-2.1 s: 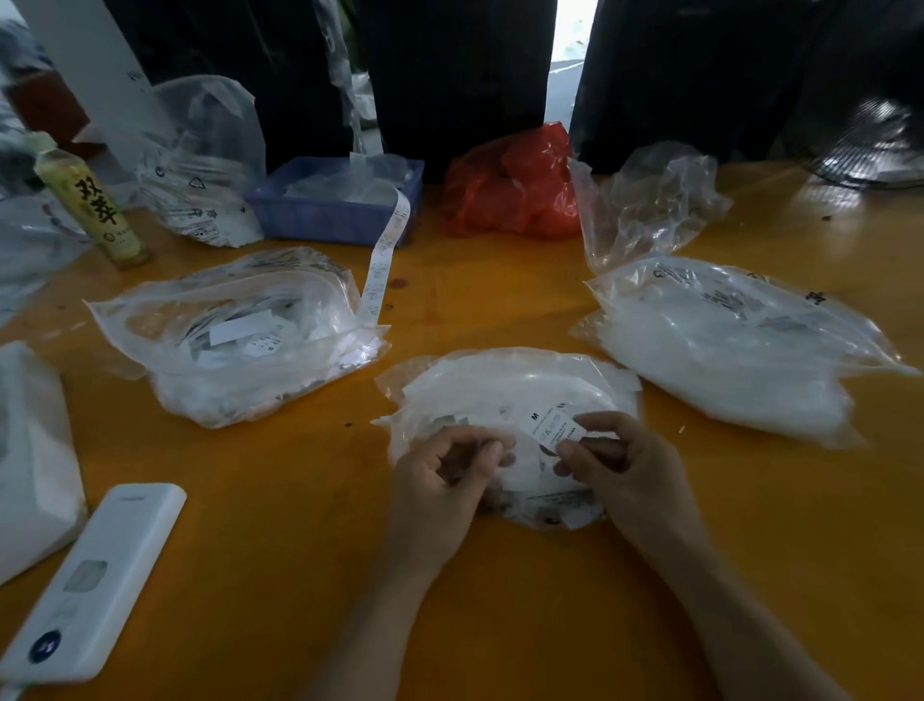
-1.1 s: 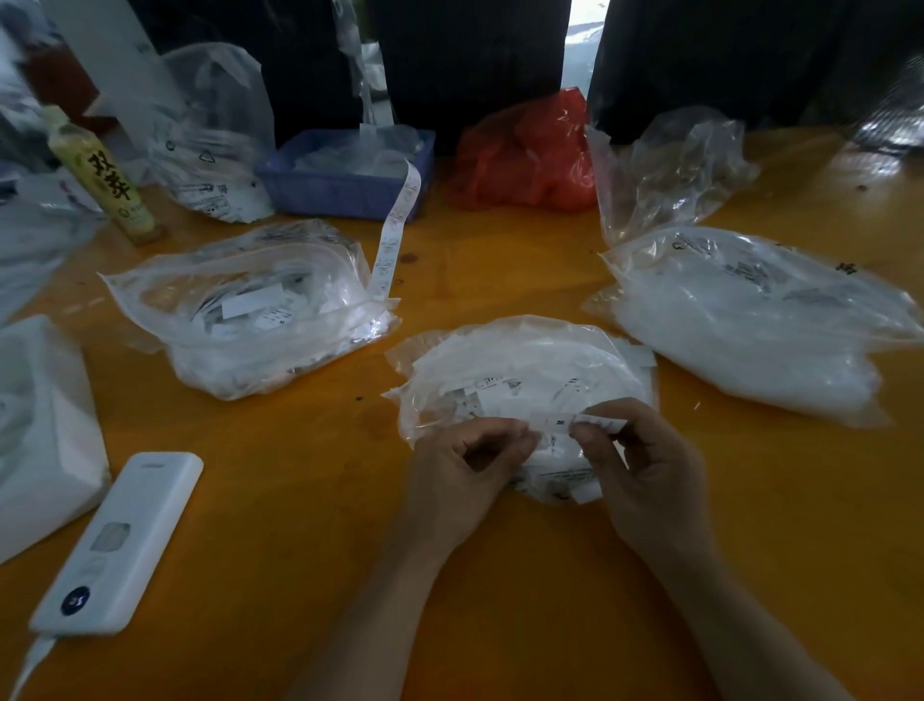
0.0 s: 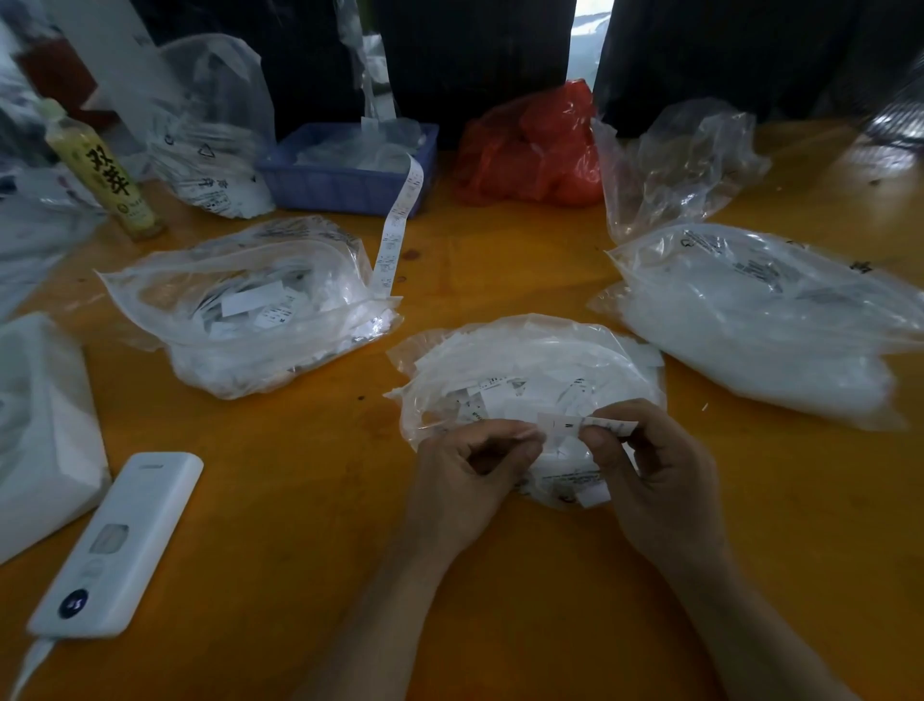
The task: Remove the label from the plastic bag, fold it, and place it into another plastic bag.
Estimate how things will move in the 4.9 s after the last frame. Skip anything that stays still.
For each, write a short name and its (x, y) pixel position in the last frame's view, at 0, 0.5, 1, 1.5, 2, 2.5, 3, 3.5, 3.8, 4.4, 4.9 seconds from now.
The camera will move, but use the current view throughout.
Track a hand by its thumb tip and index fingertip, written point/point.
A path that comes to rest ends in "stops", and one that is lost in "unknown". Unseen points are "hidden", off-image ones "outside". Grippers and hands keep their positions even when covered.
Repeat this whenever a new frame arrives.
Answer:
white printed label: (603, 426) (596, 397) (580, 412) (582, 414) (565, 428) (532, 409) (512, 408) (272, 310) stops
small clear plastic sleeve: (523, 429) (521, 430) (522, 432) (522, 430) (520, 430) (515, 412) (506, 407) (272, 310) stops
left hand: (535, 438)/(537, 422) (522, 429)/(532, 418) (526, 433)/(533, 423) (527, 432)/(532, 421) (523, 431)/(531, 417) (510, 416)/(519, 402) (507, 397)/(517, 389) (286, 295)/(269, 313) (337, 301)/(332, 310) (524, 416)/(531, 407) (518, 407)/(527, 407)
right hand: (588, 421)/(590, 422) (590, 403)/(592, 386) (574, 416)/(570, 397) (580, 420)/(575, 403) (568, 433)/(558, 420) (531, 427)/(539, 393) (541, 420)/(540, 411) (549, 427)/(545, 425) (527, 425)/(537, 383) (726, 305)/(740, 304) (793, 237)/(779, 245)

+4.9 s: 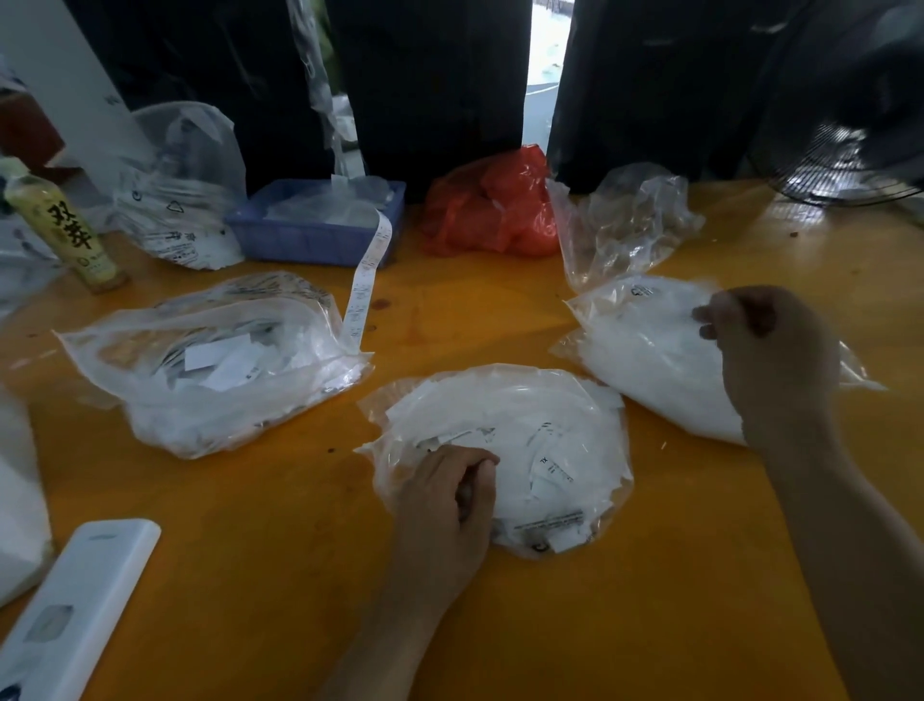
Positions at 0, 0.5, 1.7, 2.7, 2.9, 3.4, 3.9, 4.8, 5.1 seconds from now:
white printed label: hidden (474, 482) (507, 453) (498, 458) (490, 459) (500, 457) (497, 469) (497, 456) (497, 454)
small clear plastic sleeve: (699, 309) (505, 472) (469, 459) (473, 476) (472, 481) (476, 482) (477, 482) (480, 474) (483, 473)
left hand: (488, 455)/(497, 454) (494, 464)/(501, 459) (468, 459)/(477, 446) (498, 483)/(494, 473) (502, 486)/(503, 481) (503, 483)/(506, 462) (500, 484)/(502, 480) (497, 486)/(496, 455) (499, 492)/(495, 456)
right hand: (723, 293)/(712, 299) (519, 461)/(519, 459) (522, 446)/(526, 438) (519, 454)/(520, 445) (512, 453)/(510, 441) (521, 454)/(517, 443) (522, 461)/(518, 453) (525, 450)/(522, 440) (526, 448)/(522, 439)

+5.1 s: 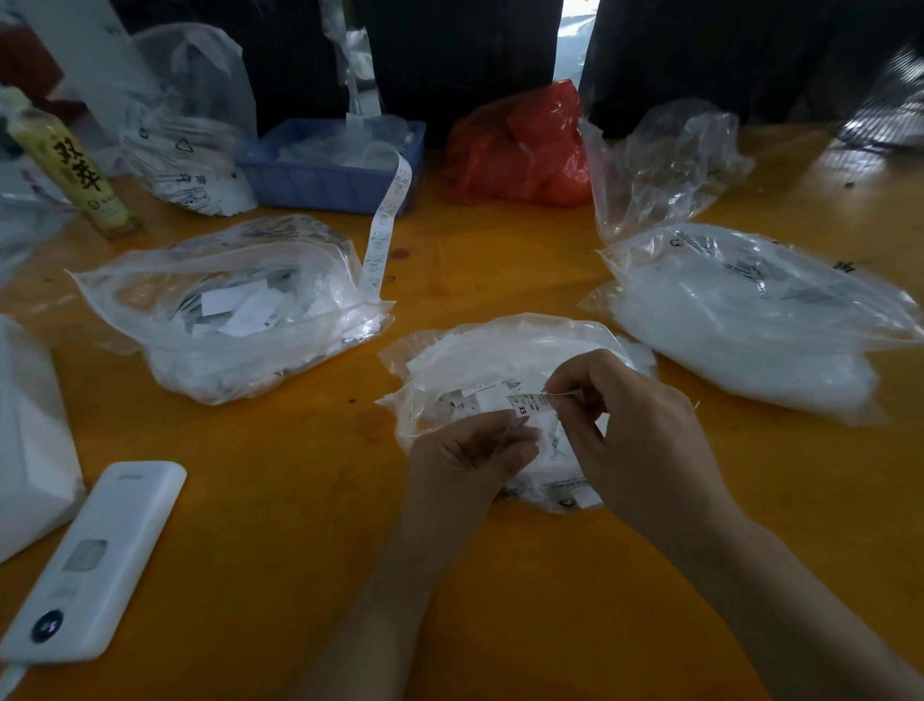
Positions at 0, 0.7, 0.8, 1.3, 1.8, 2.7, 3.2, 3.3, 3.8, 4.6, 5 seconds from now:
white printed label: (531, 403) (518, 421) (502, 427) (275, 278) (250, 312) stops
small clear plastic sleeve: (515, 423) (513, 425) (499, 430) (275, 278) (250, 312) stops
white printed label: hidden hidden hidden hidden hidden (532, 408) (509, 412) (509, 412) (522, 415) (526, 424) (492, 427)
small clear plastic sleeve: hidden hidden hidden hidden hidden hidden (711, 283) (720, 276) (743, 270) (589, 351) (541, 403)
left hand: (527, 444)/(524, 408) (514, 427)/(521, 406) (514, 422)/(517, 405) (290, 284)/(279, 270) (280, 288)/(252, 314) (531, 403)/(527, 375) (538, 416)/(521, 399) (544, 421)/(522, 396) (491, 405)/(524, 403) (477, 404)/(536, 402) (520, 401)/(521, 406)
right hand: (558, 400)/(555, 391) (546, 409)/(544, 399) (531, 423)/(528, 421) (560, 408)/(554, 410) (510, 431)/(520, 379) (726, 247)/(707, 258) (732, 270)/(726, 290) (742, 263)/(737, 274) (746, 264)/(754, 297) (598, 360)/(590, 354) (574, 397)/(561, 365)

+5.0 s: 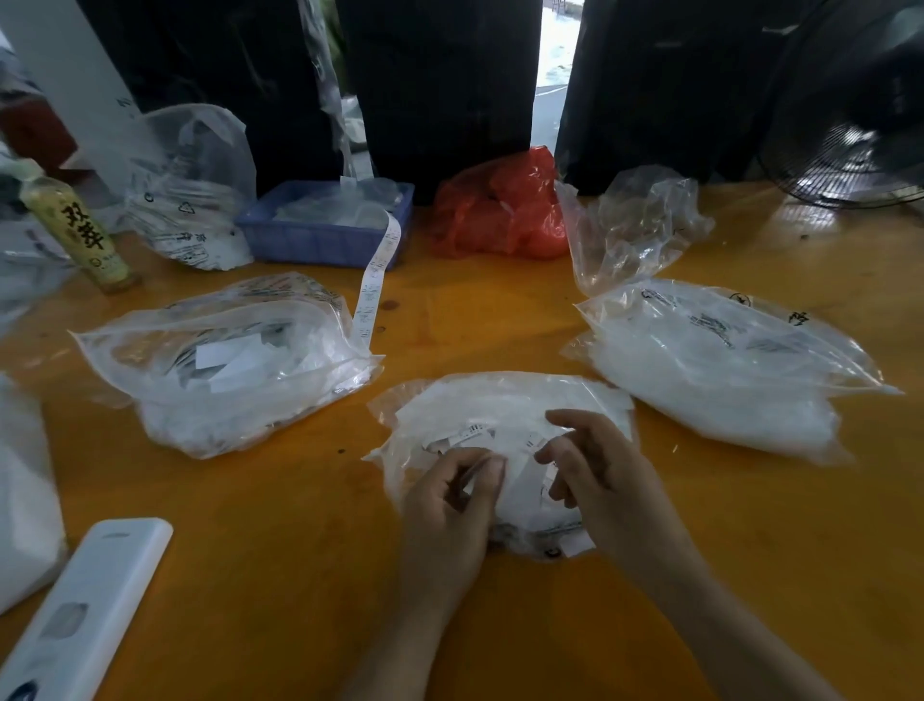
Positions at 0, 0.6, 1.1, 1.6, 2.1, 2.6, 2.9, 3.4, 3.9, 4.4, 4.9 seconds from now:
white printed label: (476, 477) (500, 484) (502, 499) (525, 494) (516, 486) (526, 499) (535, 506) (576, 481) (555, 472) (557, 470) (536, 485)
small clear plastic sleeve: (523, 452) (514, 466) (492, 450) (480, 464) (500, 494) (513, 497) (501, 489) (505, 479) (502, 478) (500, 477) (507, 483)
left hand: (502, 451)/(504, 456) (508, 468)/(513, 459) (491, 449)/(494, 436) (480, 471)/(476, 443) (488, 487)/(493, 474) (536, 502)/(523, 474) (486, 482)/(508, 479) (501, 472)/(504, 461) (498, 483)/(501, 466) (493, 482)/(499, 466) (505, 488)/(508, 465)
right hand: (552, 448)/(541, 415) (520, 475)/(522, 472) (507, 500)/(507, 467) (540, 484)/(532, 471) (531, 487)/(516, 470) (534, 489)/(538, 492) (533, 488)/(535, 494) (554, 482)/(552, 452) (568, 473)/(560, 463) (573, 472)/(564, 463) (550, 486)/(545, 472)

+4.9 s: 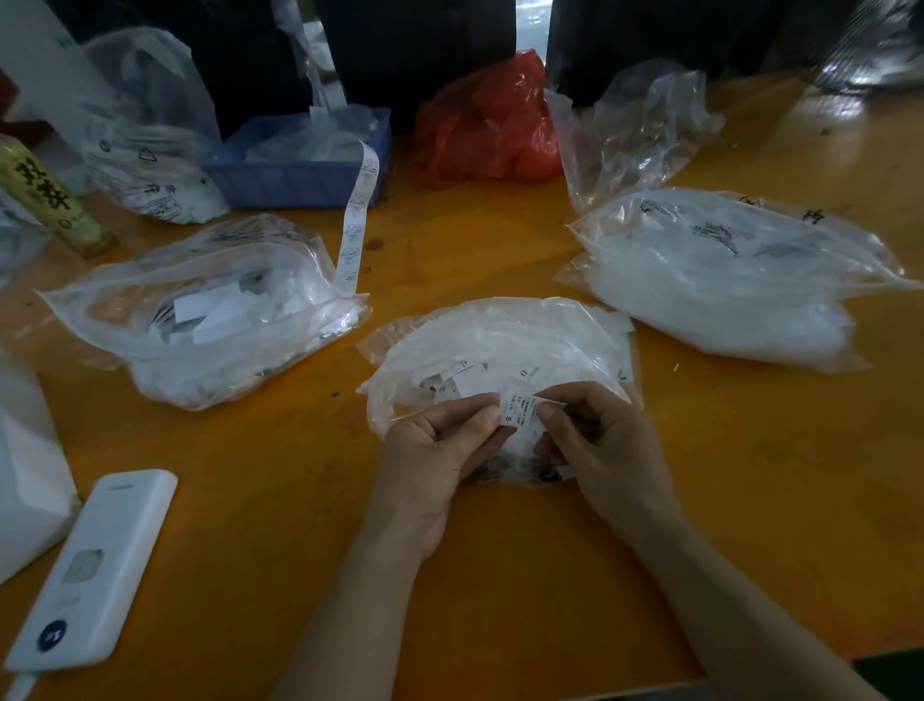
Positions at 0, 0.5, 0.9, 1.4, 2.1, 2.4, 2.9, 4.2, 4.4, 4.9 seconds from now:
white printed label: (525, 409) (499, 406) (486, 416) (202, 288) (209, 304) (212, 313) stops
small clear plastic sleeve: (495, 409) (496, 409) (486, 416) (202, 288) (209, 304) (212, 313) stops
white printed label: hidden hidden hidden hidden hidden (511, 388) (522, 413) (500, 426) (508, 436) (498, 440)
small clear plastic sleeve: hidden hidden hidden hidden hidden hidden hidden (573, 313) (511, 392) (511, 398)
left hand: (496, 415)/(499, 394) (510, 409)/(508, 395) (502, 412)/(512, 394) (192, 285)/(183, 274) (254, 295)/(228, 277) (496, 354)/(513, 355) (515, 377)/(495, 348) (484, 377)/(524, 393) (501, 368)/(529, 401) (497, 384)/(517, 397)
right hand: (543, 411)/(538, 398) (539, 414)/(532, 401) (536, 415)/(519, 412) (554, 407)/(532, 413) (510, 390)/(513, 375) (517, 382)/(509, 369) (542, 393)/(516, 365) (599, 319)/(586, 298) (520, 381)/(525, 379) (526, 381)/(506, 390)

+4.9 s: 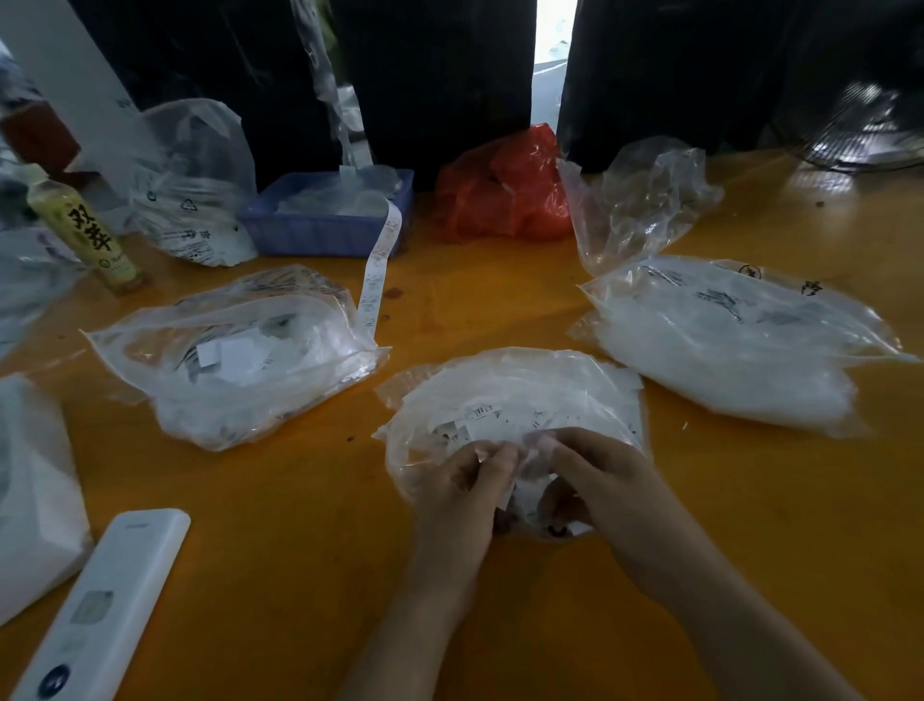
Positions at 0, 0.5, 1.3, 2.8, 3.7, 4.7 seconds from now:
white printed label: (513, 494) (526, 496) (558, 451) (550, 448) (559, 435) (559, 442)
small clear plastic sleeve: (525, 452) (506, 453) (480, 449) (515, 466) (526, 462) (529, 464)
left hand: (512, 438)/(531, 451) (523, 448)/(537, 463) (510, 453)/(507, 451) (535, 462)/(527, 450) (535, 465)/(541, 452) (546, 475)/(545, 458)
right hand: (541, 436)/(520, 444) (524, 440)/(510, 441) (555, 455)/(561, 469) (558, 456)/(558, 442) (570, 445)/(569, 427) (571, 445)/(567, 431)

